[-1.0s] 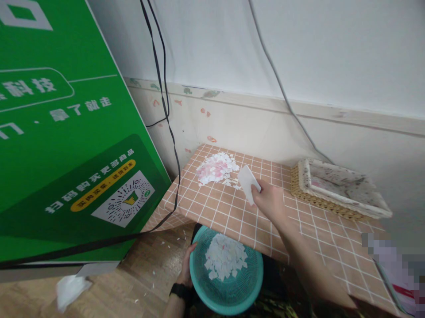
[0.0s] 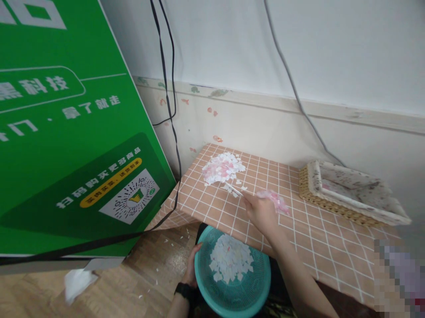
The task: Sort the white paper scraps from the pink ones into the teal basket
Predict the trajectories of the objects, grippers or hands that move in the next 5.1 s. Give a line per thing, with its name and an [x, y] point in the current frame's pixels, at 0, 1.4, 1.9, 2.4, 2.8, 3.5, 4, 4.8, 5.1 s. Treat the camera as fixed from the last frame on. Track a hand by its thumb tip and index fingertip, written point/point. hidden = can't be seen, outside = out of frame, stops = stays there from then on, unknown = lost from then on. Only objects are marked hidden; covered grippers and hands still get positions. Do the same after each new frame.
teal plastic basket: [232, 273] [215, 271] [215, 271] [215, 272] [213, 272] stops
white scraper card: [236, 192] [232, 201] [230, 203] [235, 191] [245, 189] [244, 178] [242, 178] [244, 187] [239, 192]
small bunch of white paper scraps: [232, 190] [224, 199] [223, 204] [224, 201] stops
left hand: [203, 243]/[208, 246] [183, 247]/[188, 248] [182, 246]/[187, 247] [183, 247]/[187, 248] [182, 248]/[187, 248] [181, 248]/[185, 248] stops
right hand: [248, 199]/[243, 194] [247, 211]/[238, 203] [245, 207]/[238, 203] [250, 197]/[244, 192] [254, 197]/[251, 197] [256, 182]/[251, 180] [252, 182]/[247, 179] [256, 193]/[250, 189] [250, 199]/[244, 193]

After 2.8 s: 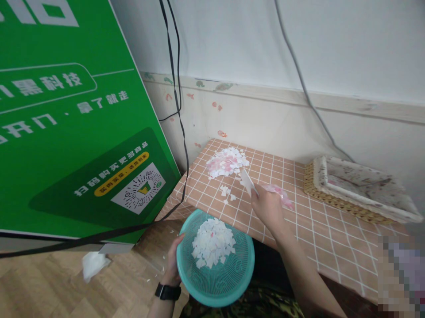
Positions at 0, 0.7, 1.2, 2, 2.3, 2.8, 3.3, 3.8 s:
white scraper card: [248, 182] [248, 172] [245, 172] [248, 180] [243, 185] [248, 173] [240, 196] [241, 198]
right hand: [257, 190]/[254, 190] [259, 175]/[254, 174] [255, 176]/[250, 173] [258, 187]/[253, 183] [253, 192]/[247, 186] [258, 181]/[255, 179] [254, 205]/[246, 197] [253, 207]/[246, 200]

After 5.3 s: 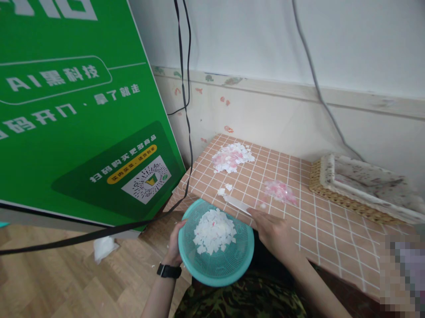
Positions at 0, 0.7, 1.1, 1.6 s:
white scraper card: [239, 206] [267, 199] [244, 197] [237, 211]
right hand: [260, 220]/[248, 210] [277, 200]/[276, 193] [261, 210]/[254, 201] [251, 220]/[241, 211]

